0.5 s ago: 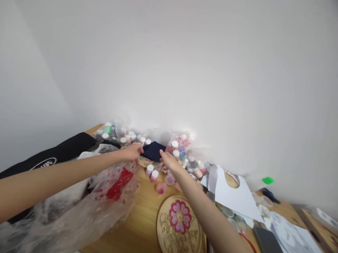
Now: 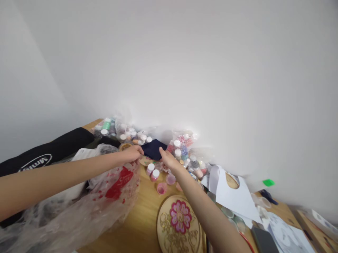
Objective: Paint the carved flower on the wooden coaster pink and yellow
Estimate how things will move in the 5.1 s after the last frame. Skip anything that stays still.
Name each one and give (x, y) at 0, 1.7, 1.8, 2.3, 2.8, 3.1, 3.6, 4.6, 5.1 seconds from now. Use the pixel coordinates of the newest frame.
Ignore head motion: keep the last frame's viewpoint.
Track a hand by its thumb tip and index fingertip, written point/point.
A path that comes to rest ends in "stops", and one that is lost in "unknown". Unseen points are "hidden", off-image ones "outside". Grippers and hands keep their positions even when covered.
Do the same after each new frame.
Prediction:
thin clear dropper tool: hidden hidden hidden hidden hidden (215, 186) (220, 200) (216, 200) (220, 200)
left hand: (141, 157)/(144, 155) (142, 159)/(145, 149) (142, 159)/(145, 149) (141, 161)/(145, 151) (137, 156)/(139, 149) (124, 209)/(136, 196) (168, 194)/(169, 193) (162, 187)/(165, 181) (163, 189)/(165, 181)

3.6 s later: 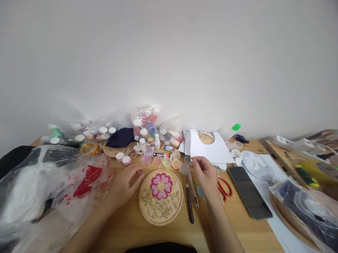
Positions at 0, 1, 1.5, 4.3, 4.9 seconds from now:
thin clear dropper tool: (192, 160) (188, 160) (191, 159) (178, 168) (169, 176)
left hand: (141, 174)/(144, 172) (137, 170)/(137, 163) (139, 171)/(139, 163) stops
right hand: (193, 159)/(190, 162) (189, 160)/(189, 163) (192, 159)/(192, 162) (197, 168)/(178, 176) (172, 176)/(164, 172)

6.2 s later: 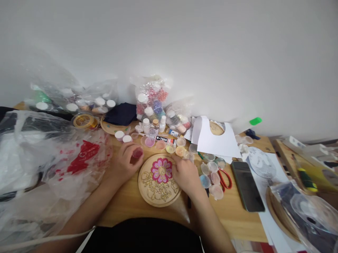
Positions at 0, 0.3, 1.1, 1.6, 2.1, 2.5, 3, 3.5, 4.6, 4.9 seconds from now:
small cup of dark pink paint: (137, 154) (137, 153) (137, 153) (137, 152) (138, 153) (136, 153) hidden hidden (128, 154) (128, 154)
left hand: (140, 153)/(140, 148) (140, 152)/(141, 148) (140, 152)/(142, 148) (140, 152)/(141, 148) (139, 152)/(141, 148) (139, 153)/(141, 151) (132, 153)/(137, 151) (126, 153)/(133, 152) stops
right hand: (177, 165)/(171, 159) (177, 165)/(170, 160) (171, 152)/(169, 142) (171, 152)/(168, 144) (171, 153)/(169, 145) (186, 133)/(186, 124) (193, 103)/(189, 114) (185, 109)/(179, 108) unknown

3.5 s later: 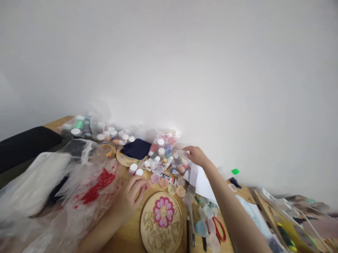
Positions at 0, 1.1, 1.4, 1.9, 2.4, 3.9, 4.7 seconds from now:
small jar of yellow pigment: hidden hidden hidden hidden hidden (183, 160) (180, 168)
left hand: (142, 185)/(148, 185) (142, 186)/(148, 186) (142, 186)/(148, 186) (141, 186)/(148, 186) (141, 187)/(148, 187) (142, 187)/(149, 189) (149, 189)/(152, 180)

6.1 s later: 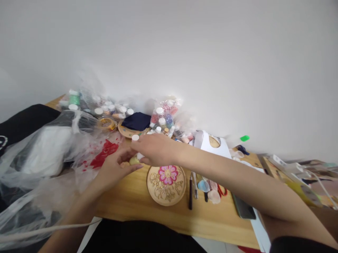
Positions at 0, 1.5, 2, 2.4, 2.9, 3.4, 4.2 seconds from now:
small jar of yellow pigment: (135, 160) (128, 160) (133, 159) (138, 159) (154, 161) (159, 164) (160, 163)
small clear cup of yellow paint: (175, 156) (175, 156) (176, 155) (177, 155) (178, 154) (175, 162) (178, 174)
left hand: (144, 161)/(140, 151) (136, 160)/(130, 154) (143, 159)/(135, 152) (147, 160)/(140, 153) (161, 163)/(155, 155) (165, 167)/(160, 159) (169, 168)/(166, 161)

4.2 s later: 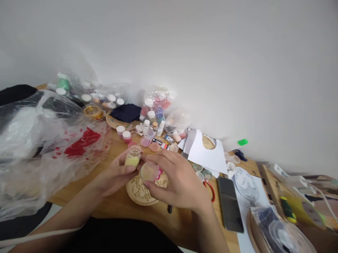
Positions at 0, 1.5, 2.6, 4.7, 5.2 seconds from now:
small jar of yellow pigment: (133, 157) hidden (112, 140) hidden (155, 153)
small clear cup of yellow paint: (150, 172) (130, 157) (140, 152) (188, 176) (189, 177)
right hand: (144, 181)/(141, 162) (128, 166)/(125, 153) (134, 161)/(139, 140) (175, 176)/(185, 163) (177, 178)/(187, 163)

